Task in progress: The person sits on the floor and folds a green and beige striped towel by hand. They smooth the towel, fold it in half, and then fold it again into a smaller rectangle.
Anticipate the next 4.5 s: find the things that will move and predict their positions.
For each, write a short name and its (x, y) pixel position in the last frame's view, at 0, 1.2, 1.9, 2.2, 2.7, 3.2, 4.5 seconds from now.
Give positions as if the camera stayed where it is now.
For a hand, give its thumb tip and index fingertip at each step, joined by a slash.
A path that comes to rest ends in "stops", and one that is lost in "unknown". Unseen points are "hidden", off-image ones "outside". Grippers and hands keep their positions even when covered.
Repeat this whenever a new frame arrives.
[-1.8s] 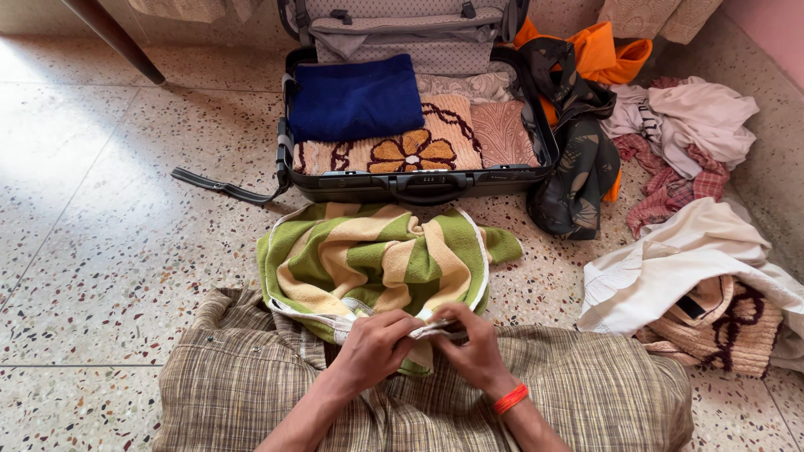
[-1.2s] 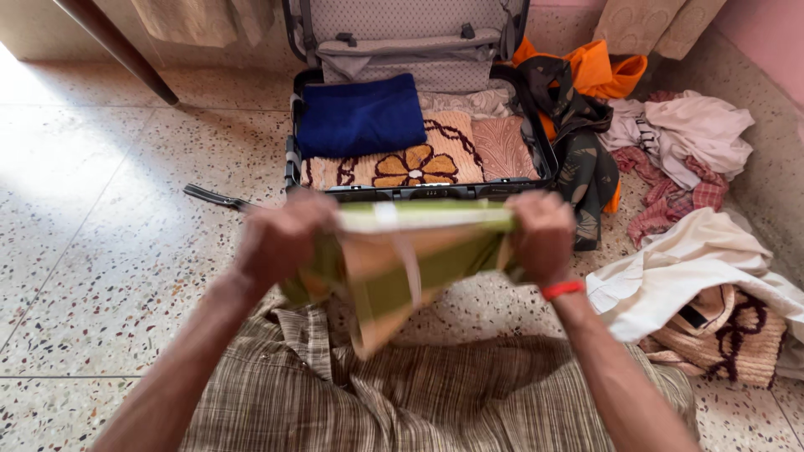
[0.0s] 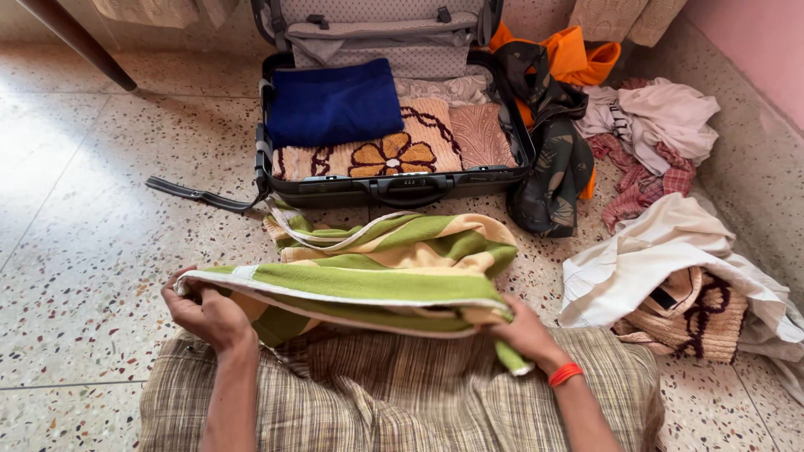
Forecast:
green and beige striped towel: (377, 276) (384, 252) (396, 277) (398, 275) (396, 277) (390, 278) (384, 267)
left hand: (201, 278)/(194, 269) (186, 281)/(174, 270) (238, 269)/(236, 256) (236, 273)/(236, 261) (232, 265)/(217, 265) (223, 265)/(207, 265) (193, 282)/(186, 271)
right hand: (486, 326)/(489, 299) (607, 212)/(600, 199) (407, 335)/(408, 315) (392, 309)/(389, 299) (387, 343)/(392, 333) (386, 338)/(389, 332) (491, 309)/(484, 304)

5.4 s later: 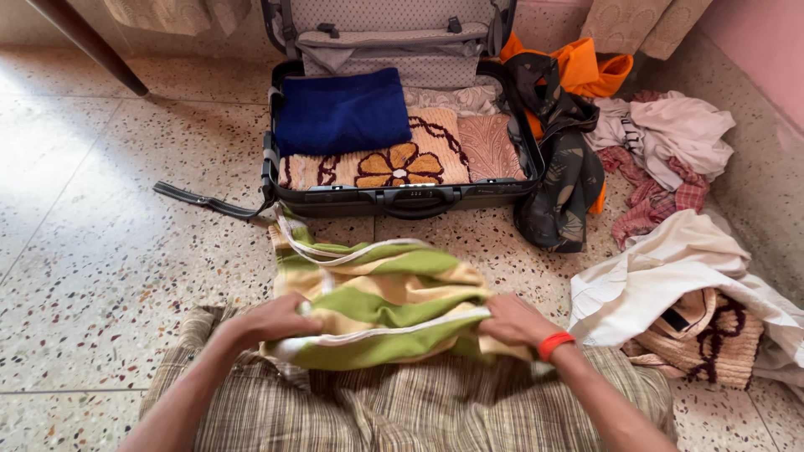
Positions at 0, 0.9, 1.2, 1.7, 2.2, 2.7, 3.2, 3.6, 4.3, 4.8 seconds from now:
green and beige striped towel: (389, 301) (413, 142) (398, 195) (408, 202) (407, 203) (404, 199) stops
left hand: (316, 339)/(318, 306) (244, 172)/(234, 169) (213, 274)/(214, 280) (259, 297)/(238, 292) (253, 317)/(228, 299) (251, 316)/(245, 293) (307, 304)/(309, 294) (349, 314)/(350, 310) (346, 314)/(350, 306) (357, 306)/(356, 300)
right hand: (483, 327)/(489, 330) (547, 209)/(556, 201) (540, 318)/(534, 304) (567, 312)/(571, 302) (558, 322)/(551, 315) (538, 307)/(544, 314) (512, 312)/(513, 302) (501, 309)/(502, 308) (496, 331)/(499, 325) (474, 330)/(473, 310)

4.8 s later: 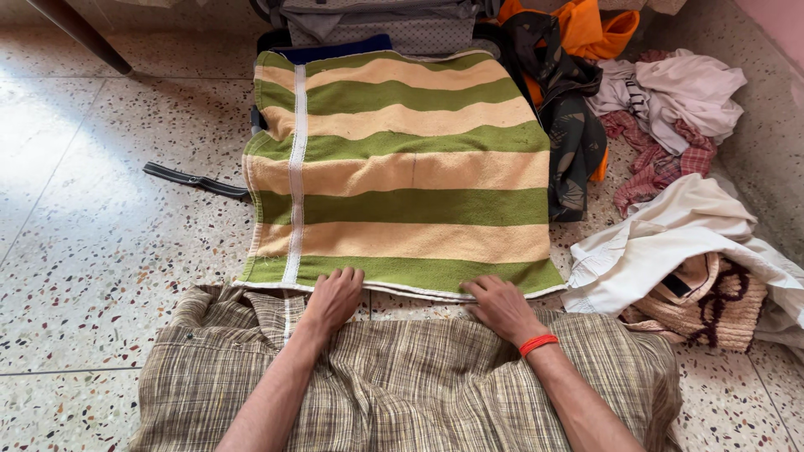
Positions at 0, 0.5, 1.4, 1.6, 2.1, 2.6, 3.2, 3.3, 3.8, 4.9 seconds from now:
green and beige striped towel: (401, 172) (403, 172) (398, 168) (397, 167) (393, 256) (404, 228) (395, 257) (400, 255) (419, 267) (385, 226)
left hand: (353, 284)/(352, 278) (357, 283)/(360, 276) (255, 233)/(256, 230) (255, 245)/(255, 240) (209, 354)/(210, 358) (250, 261)/(263, 251) (278, 289)/(275, 287) (284, 291)/(281, 286) (290, 294)/(294, 278) (281, 253)/(272, 246)
right hand: (471, 306)/(470, 286) (483, 281)/(482, 277) (538, 277)/(534, 271) (561, 266)/(551, 253) (606, 376)/(618, 362) (548, 270)/(554, 259) (521, 201)/(519, 186) (522, 170)/(523, 154) (537, 174)/(534, 164) (505, 215)/(506, 210)

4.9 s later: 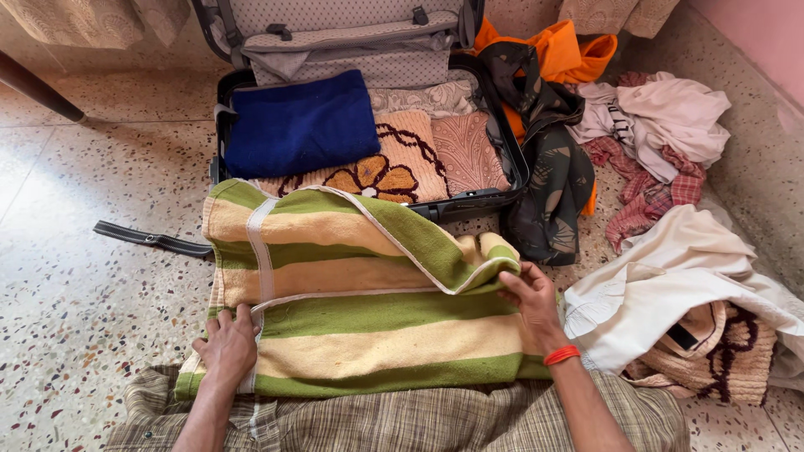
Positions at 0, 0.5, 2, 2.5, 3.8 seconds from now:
green and beige striped towel: (371, 291) (366, 291) (376, 294) (382, 305) (369, 362)
left hand: (254, 325)/(244, 317) (255, 325)/(245, 317) (234, 317)/(236, 320) (230, 392)/(232, 389) outside/(61, 451)
right hand: (505, 277)/(505, 269) (529, 274)/(530, 271) (514, 322)/(527, 310) (546, 337)/(538, 312) outside

